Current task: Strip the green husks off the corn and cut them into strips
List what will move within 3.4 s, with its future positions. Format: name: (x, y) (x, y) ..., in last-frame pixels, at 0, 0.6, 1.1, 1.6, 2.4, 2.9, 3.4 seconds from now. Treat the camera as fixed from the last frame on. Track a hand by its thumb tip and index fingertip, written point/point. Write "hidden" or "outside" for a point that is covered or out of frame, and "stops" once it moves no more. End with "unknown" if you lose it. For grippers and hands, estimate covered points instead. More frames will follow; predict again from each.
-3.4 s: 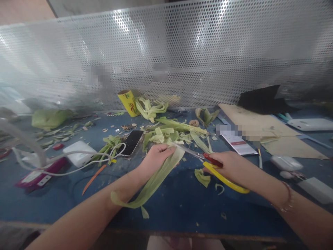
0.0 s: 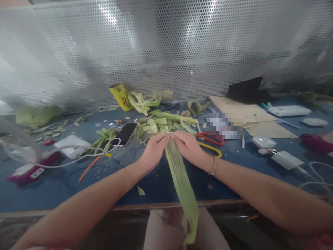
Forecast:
long green corn husk leaf: (183, 186) (181, 180) (192, 174) (190, 169) (190, 161) (186, 182) (172, 186)
left hand: (171, 136)/(171, 143) (170, 135)/(170, 141) (173, 135)/(172, 142) (169, 134)/(169, 140) (167, 131)/(168, 137) (173, 144)/(173, 148) (170, 143)/(172, 148)

